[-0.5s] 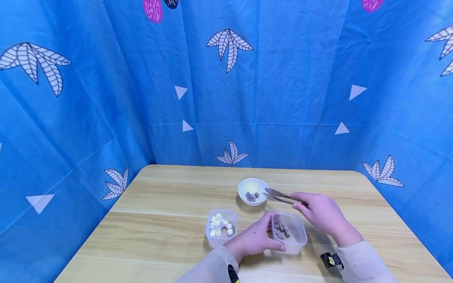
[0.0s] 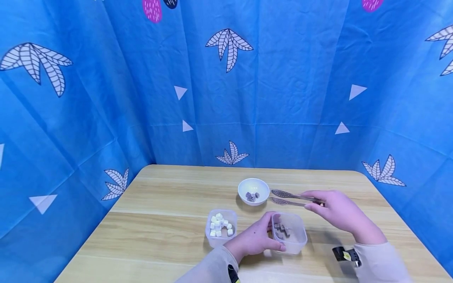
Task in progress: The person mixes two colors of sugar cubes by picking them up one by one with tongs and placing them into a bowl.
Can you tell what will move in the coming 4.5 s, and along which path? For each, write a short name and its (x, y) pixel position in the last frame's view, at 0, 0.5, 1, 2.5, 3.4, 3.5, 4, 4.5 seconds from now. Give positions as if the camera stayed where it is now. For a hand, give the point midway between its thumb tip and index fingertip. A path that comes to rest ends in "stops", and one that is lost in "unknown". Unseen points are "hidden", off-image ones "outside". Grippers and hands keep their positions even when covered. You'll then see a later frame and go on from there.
metal tongs: (298, 200) (306, 214) (298, 227) (300, 226) (299, 196) (298, 195) (292, 197) (290, 198)
brown sugar cube: hidden hidden hidden (279, 232) (273, 189) (272, 189) (269, 189) (265, 196)
right hand: (300, 201) (310, 213) (300, 231) (303, 227) (303, 198) (301, 198) (294, 200) (292, 201)

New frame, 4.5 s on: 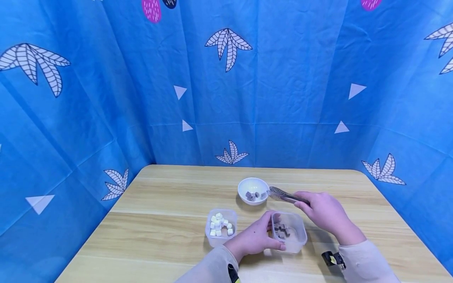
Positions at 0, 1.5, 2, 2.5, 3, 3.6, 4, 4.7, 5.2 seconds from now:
metal tongs: (290, 197) (301, 216) (298, 219) (298, 219) (305, 212) (300, 200) (292, 195) stops
brown sugar cube: hidden hidden hidden (277, 224) (277, 216) (273, 198) (269, 190) stops
right hand: (292, 200) (305, 218) (300, 221) (301, 219) (309, 213) (304, 202) (295, 198) (292, 199) (292, 199)

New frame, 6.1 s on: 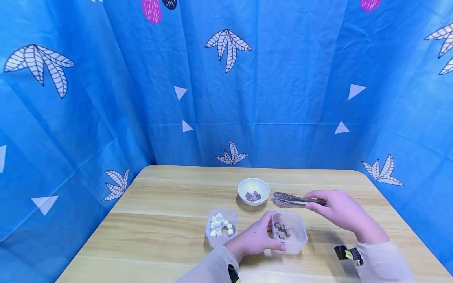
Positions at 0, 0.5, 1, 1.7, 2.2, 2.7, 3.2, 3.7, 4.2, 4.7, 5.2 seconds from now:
metal tongs: (299, 201) (305, 211) (300, 220) (298, 221) (295, 221) (299, 219) (306, 210) (297, 195) (288, 193) stops
brown sugar cube: hidden hidden hidden hidden hidden (279, 225) (279, 211) (270, 190) (266, 186) (265, 188) (260, 193)
right hand: (302, 203) (310, 211) (303, 221) (299, 224) (298, 224) (301, 221) (310, 211) (301, 197) (292, 195) (287, 198) (287, 197)

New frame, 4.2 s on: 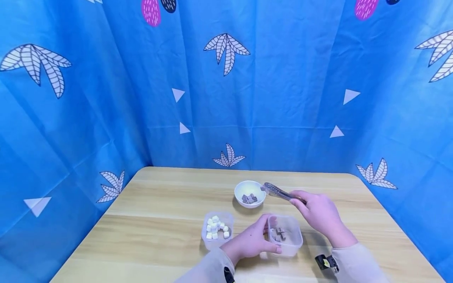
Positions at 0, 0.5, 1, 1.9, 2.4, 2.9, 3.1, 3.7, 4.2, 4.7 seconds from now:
metal tongs: (285, 195) (283, 197) (283, 197) (290, 195) (300, 201) (301, 213) (301, 217) (294, 223) (295, 221) (293, 225)
right hand: (288, 198) (284, 200) (284, 199) (293, 198) (302, 203) (304, 213) (304, 218) (295, 226) (297, 225) (296, 229)

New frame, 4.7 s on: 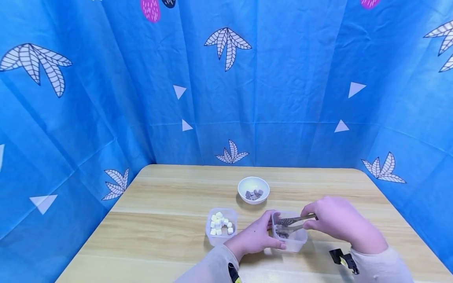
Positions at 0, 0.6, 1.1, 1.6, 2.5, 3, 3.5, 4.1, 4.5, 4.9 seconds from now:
metal tongs: (297, 221) (300, 224) (302, 220) (299, 224) (300, 224) (307, 212) (296, 197) (291, 193) (288, 194) (287, 194)
brown sugar cube: hidden hidden hidden hidden (285, 230) (285, 216) (270, 194) (269, 188) (268, 189) (259, 196)
right hand: (300, 225) (303, 227) (307, 224) (303, 227) (305, 227) (311, 215) (300, 200) (295, 196) (292, 197) (290, 198)

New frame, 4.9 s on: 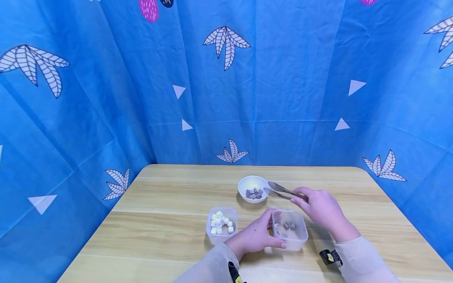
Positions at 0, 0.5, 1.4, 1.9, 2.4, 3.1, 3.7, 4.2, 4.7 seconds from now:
metal tongs: (287, 193) (297, 196) (299, 221) (297, 220) (301, 219) (296, 221) (301, 212) (289, 191) (285, 193)
brown sugar cube: hidden hidden hidden hidden hidden (282, 225) (278, 214) (265, 186) (266, 187)
right hand: (290, 197) (300, 200) (305, 226) (303, 226) (306, 224) (304, 226) (304, 215) (292, 196) (289, 197)

